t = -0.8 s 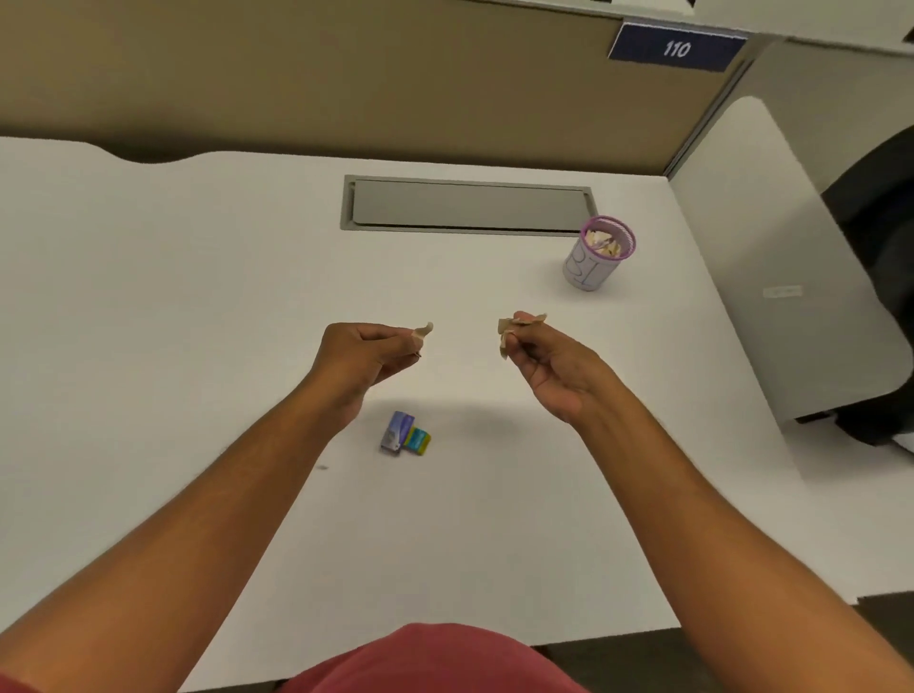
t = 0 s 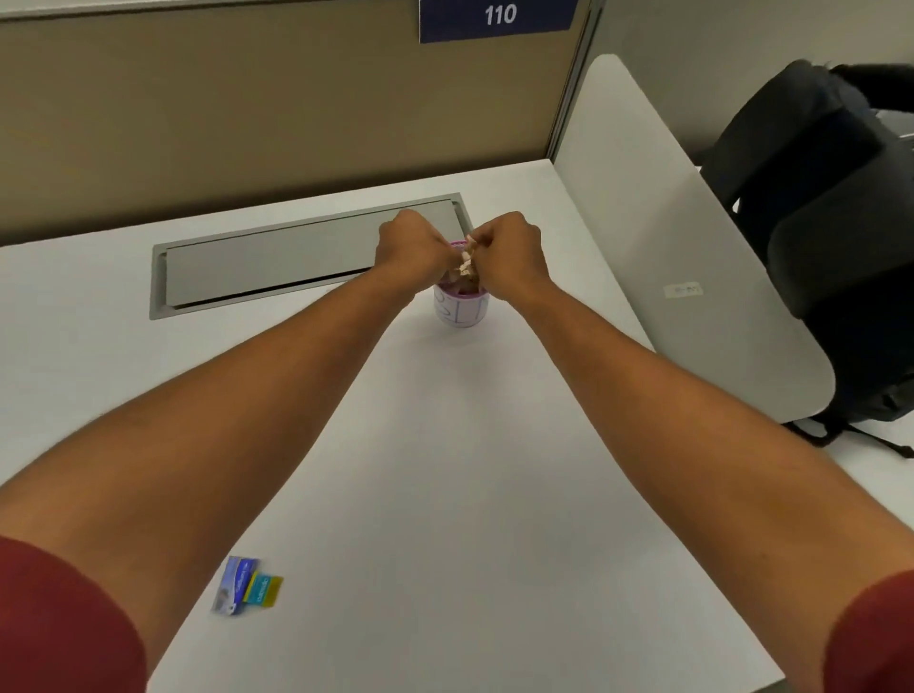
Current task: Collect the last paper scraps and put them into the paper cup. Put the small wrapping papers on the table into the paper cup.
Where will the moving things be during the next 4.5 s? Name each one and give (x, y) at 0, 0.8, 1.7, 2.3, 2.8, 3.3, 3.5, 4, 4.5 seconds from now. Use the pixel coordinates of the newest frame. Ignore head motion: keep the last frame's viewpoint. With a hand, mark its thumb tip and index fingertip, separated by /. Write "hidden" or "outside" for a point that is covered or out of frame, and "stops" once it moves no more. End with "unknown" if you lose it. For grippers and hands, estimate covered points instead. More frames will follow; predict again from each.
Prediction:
yellow-green and teal wrapper: (263, 590) (263, 590) (263, 590) (277, 568) (434, 367) (510, 312) (505, 254) (466, 270) (463, 270)
blue and white wrapper: (236, 586) (236, 586) (236, 586) (236, 586) (236, 586) (236, 586) (236, 586) (236, 586) (293, 508)
tiny paper scrap: (134, 664) (134, 664) hidden hidden (364, 374) hidden hidden hidden hidden
left hand: (460, 261)/(448, 259) (313, 350)/(325, 331) (106, 685)/(120, 635) (177, 595)/(166, 577) (360, 376)/(349, 365) (457, 245)/(455, 234) (431, 263)/(434, 246) (374, 312)/(383, 295) (287, 523)/(276, 485)
right hand: (476, 246)/(473, 244) (473, 242)/(466, 231) (264, 609)/(272, 567) (262, 586)/(276, 557) (423, 375)/(443, 359) (505, 318)/(517, 308) (496, 261)/(509, 249) (466, 268)/(466, 261) (501, 233)/(487, 241)

